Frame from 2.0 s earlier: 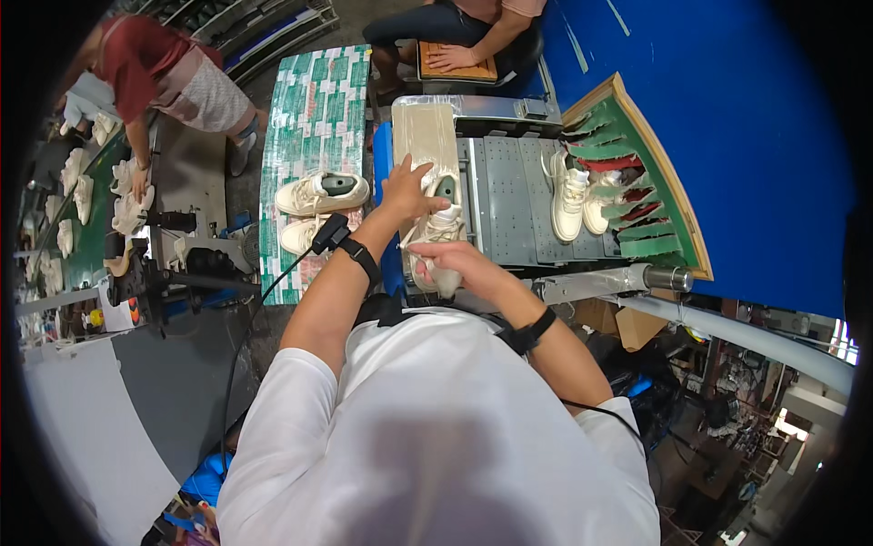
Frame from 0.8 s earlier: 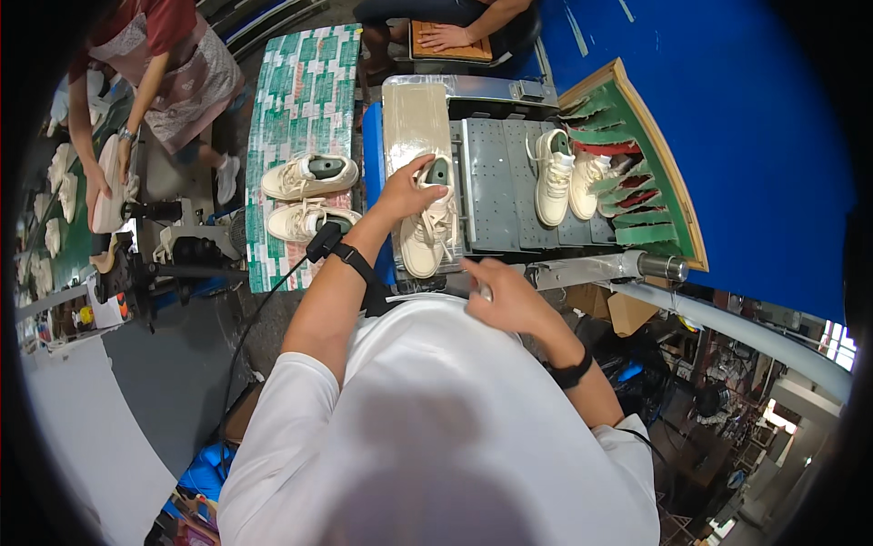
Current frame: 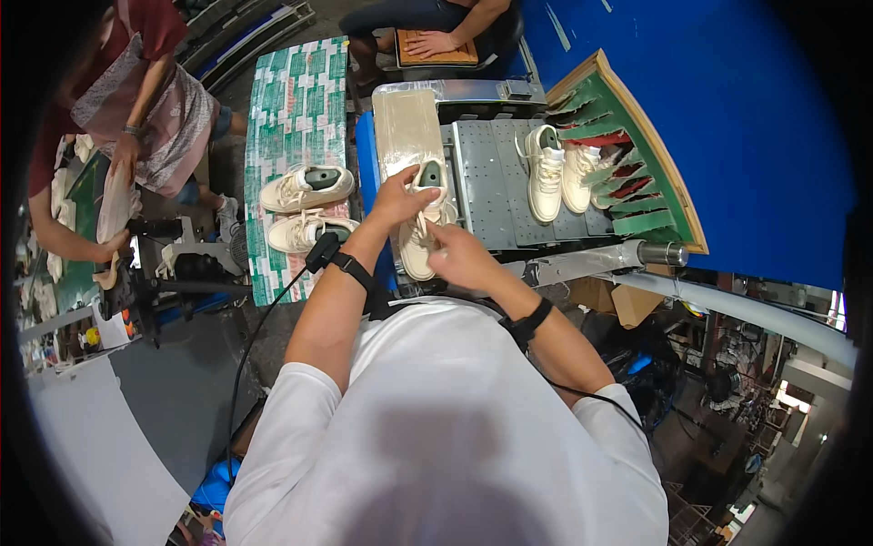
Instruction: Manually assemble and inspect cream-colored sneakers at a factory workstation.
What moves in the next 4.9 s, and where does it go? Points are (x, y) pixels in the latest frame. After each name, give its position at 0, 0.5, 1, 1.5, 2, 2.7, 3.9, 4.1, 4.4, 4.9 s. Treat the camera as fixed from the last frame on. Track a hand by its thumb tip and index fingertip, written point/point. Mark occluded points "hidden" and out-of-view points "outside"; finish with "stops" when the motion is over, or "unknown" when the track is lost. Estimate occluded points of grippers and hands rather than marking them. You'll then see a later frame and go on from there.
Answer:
cream sneaker: (424, 221) (434, 213) (384, 133) (334, 135) (323, 134) stops
cream sneaker: (544, 175) (544, 175) (544, 175) (544, 175) (552, 167) (434, 210) (427, 221) stops
white-handled lace hook tool: (434, 240) (500, 262) (510, 289) (508, 286) (538, 301) (476, 254) (456, 244) (466, 266) (456, 246) (431, 249)
left hand: (438, 192)/(420, 169) (459, 231)/(413, 186) (394, 141)/(382, 104) (332, 144)/(328, 118) (565, 184)/(533, 161) (441, 226)/(408, 193) (440, 197)/(439, 164) stops
right hand: (435, 258)/(429, 224) (496, 242)/(496, 226) (506, 272)/(504, 260) (503, 285)/(504, 275) (537, 309)/(535, 301) (478, 262)/(472, 245) (454, 251)/(453, 207) (461, 276)/(454, 233) (458, 254)/(455, 217) (433, 257)/(429, 220)

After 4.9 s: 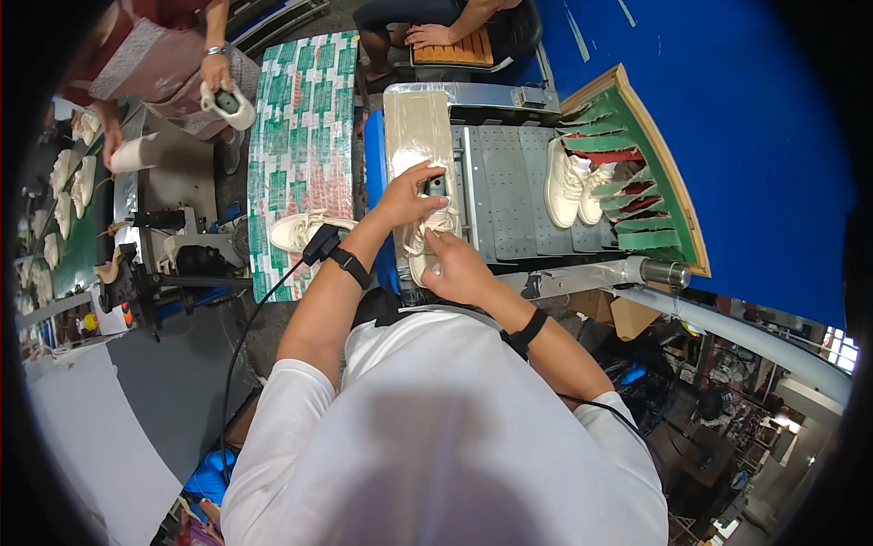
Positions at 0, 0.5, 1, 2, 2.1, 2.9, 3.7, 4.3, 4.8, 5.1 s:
cream sneaker: (428, 228) (404, 223) (322, 163) (316, 186) stops
cream sneaker: (565, 186) (565, 186) (565, 186) (545, 177) (542, 178) (434, 229) stops
white-handled lace hook tool: (432, 259) (505, 271) (492, 281) (537, 308) (536, 308) (478, 262) (447, 247) (469, 264) (465, 271) (451, 256)
left hand: (446, 204)/(444, 171) (393, 213)/(377, 196) (340, 178)/(337, 135) (540, 181)/(527, 162) (536, 180)/(527, 167) (435, 221)/(416, 222) (443, 209)/(434, 186) (455, 207)/(429, 192) stops
right hand: (434, 268)/(432, 230) (508, 257)/(503, 241) (492, 278)/(493, 263) (537, 320)/(533, 303) (536, 319)/(532, 302) (468, 275)/(476, 236) (439, 251)/(429, 227) (465, 269)/(468, 228) (461, 278)/(464, 239) (450, 269)/(448, 228)

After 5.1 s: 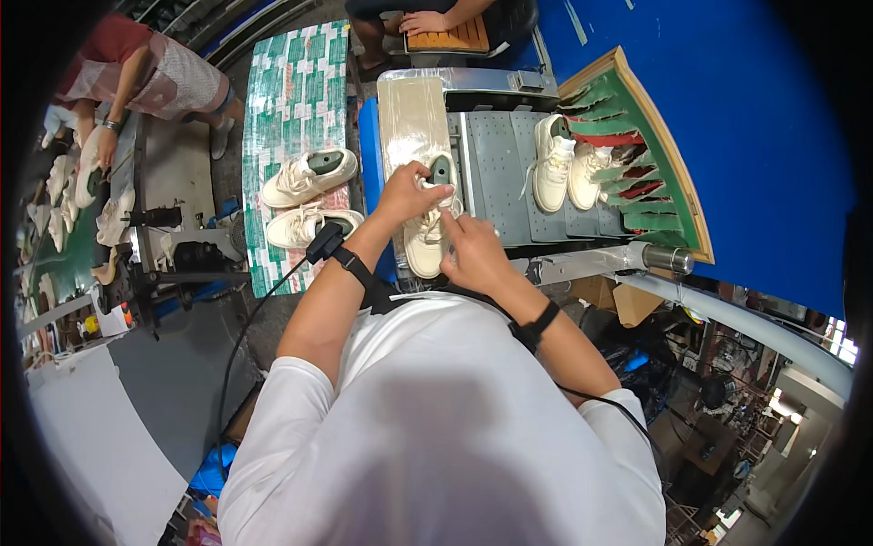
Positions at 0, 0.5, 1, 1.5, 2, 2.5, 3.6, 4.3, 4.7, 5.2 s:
cream sneaker: (428, 220) (409, 213) (382, 101) (306, 142) stops
cream sneaker: (551, 165) (551, 165) (551, 165) (551, 165) (536, 162) (441, 201) (430, 215) stops
white-handled lace hook tool: (447, 243) (487, 236) (496, 267) (502, 284) (540, 310) (500, 284) (452, 275) (451, 242) (461, 239) (472, 269)
left hand: (447, 193)/(424, 179) (391, 188)/(377, 172) (375, 123)/(366, 90) (354, 127)/(350, 102) (555, 169)/(524, 151) (452, 203)/(439, 191) (434, 195)/(437, 156) (446, 188)/(437, 157) stops
right hand: (447, 256)/(444, 215) (486, 239)/(480, 216) (495, 269)/(493, 250) (499, 291)/(498, 273) (536, 317)/(536, 298) (496, 292)/(492, 271) (453, 258)/(425, 248) (456, 253)/(455, 211) (450, 255)/(458, 211) (462, 280)/(465, 240)

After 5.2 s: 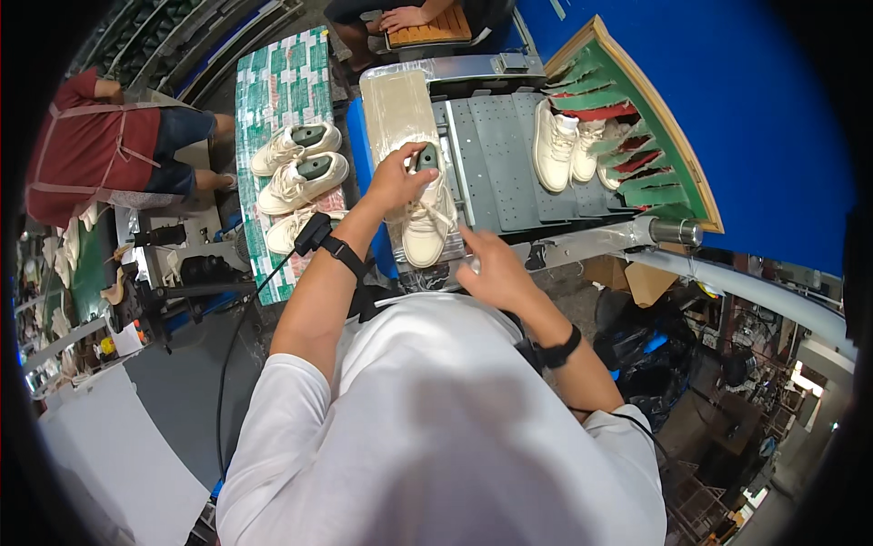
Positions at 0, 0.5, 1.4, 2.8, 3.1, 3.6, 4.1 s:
cream sneaker: (427, 207) (427, 209) (424, 205) (347, 149) (296, 189) stops
cream sneaker: (554, 147) (554, 147) (554, 147) (554, 147) (554, 147) (554, 147) (532, 146)
white-handled lace hook tool: (471, 258) (464, 251) (425, 236) (511, 266) (510, 271) (531, 279) (556, 296)
left hand: (438, 175)/(428, 148) (438, 172)/(428, 146) (443, 176)/(432, 150) (359, 152)/(344, 123) (301, 199)/(306, 166) (526, 162)/(500, 132) (535, 157)/(517, 136)
right hand: (461, 270)/(463, 229) (455, 260)/(457, 217) (427, 243)/(423, 206) (504, 271)/(508, 252) (505, 277)/(510, 259) (525, 290)/(530, 268) (549, 300)/(555, 283)

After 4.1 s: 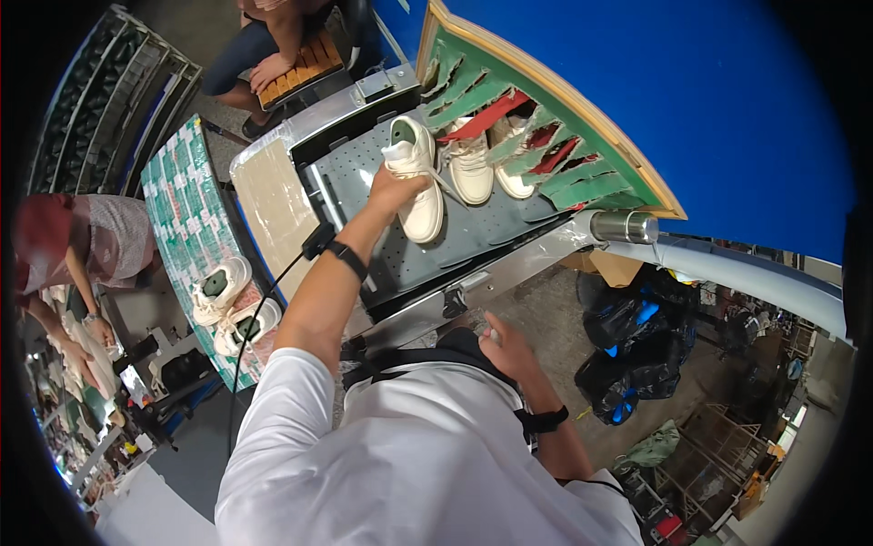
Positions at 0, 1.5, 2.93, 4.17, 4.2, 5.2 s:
cream sneaker: (413, 179) (298, 302) (302, 301) (296, 302) (297, 301) (201, 248)
white-handled lace hook tool: (490, 332) hidden (332, 317) (332, 323) (333, 321) (442, 320)
left hand: (426, 185)/(405, 164) (306, 302)/(286, 294) (306, 269)/(284, 231) (302, 267)/(277, 235) (300, 267)/(276, 234) (213, 246)/(208, 217)

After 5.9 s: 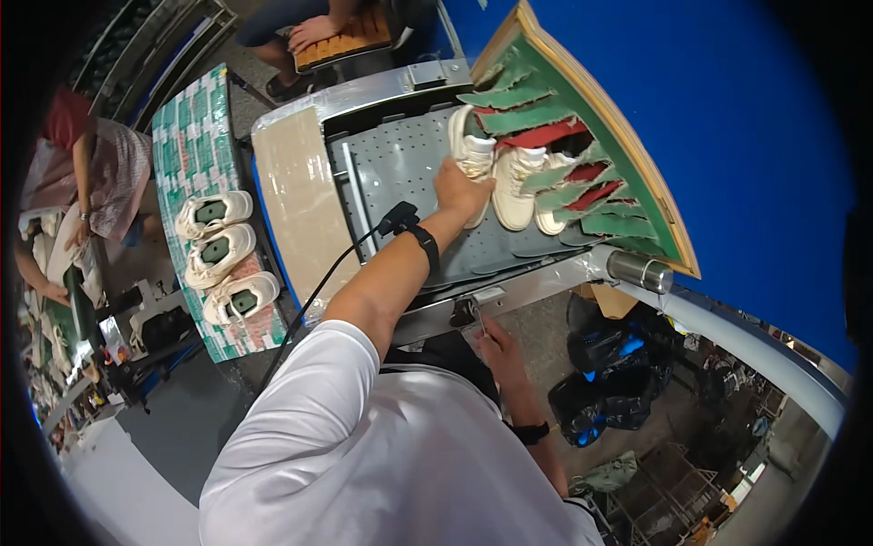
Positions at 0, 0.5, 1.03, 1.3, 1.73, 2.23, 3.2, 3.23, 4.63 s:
cream sneaker: (472, 164) (370, 225) (318, 284) (319, 287) (324, 278) (325, 281) (326, 279) (326, 278) (269, 246)
white-handled lace hook tool: (480, 328) (474, 322) (354, 320) (339, 310) (359, 345) (346, 302) (350, 322) (345, 322) (431, 311)
left hand: (494, 184)/(461, 164) (383, 234)/(366, 216) (251, 249)/(271, 234) (322, 256)/(306, 209) (321, 251)/(305, 212) (330, 249)/(307, 212) (328, 247)/(308, 212) (329, 247)/(308, 211) (277, 246)/(277, 210)
right hand: (480, 337)/(477, 322) (471, 326)/(466, 314) (347, 333)/(341, 286) (342, 315)/(324, 274) (347, 347)/(328, 326) (354, 311)/(335, 269) (354, 329)/(336, 286) (351, 327)/(330, 285) (425, 321)/(432, 296)

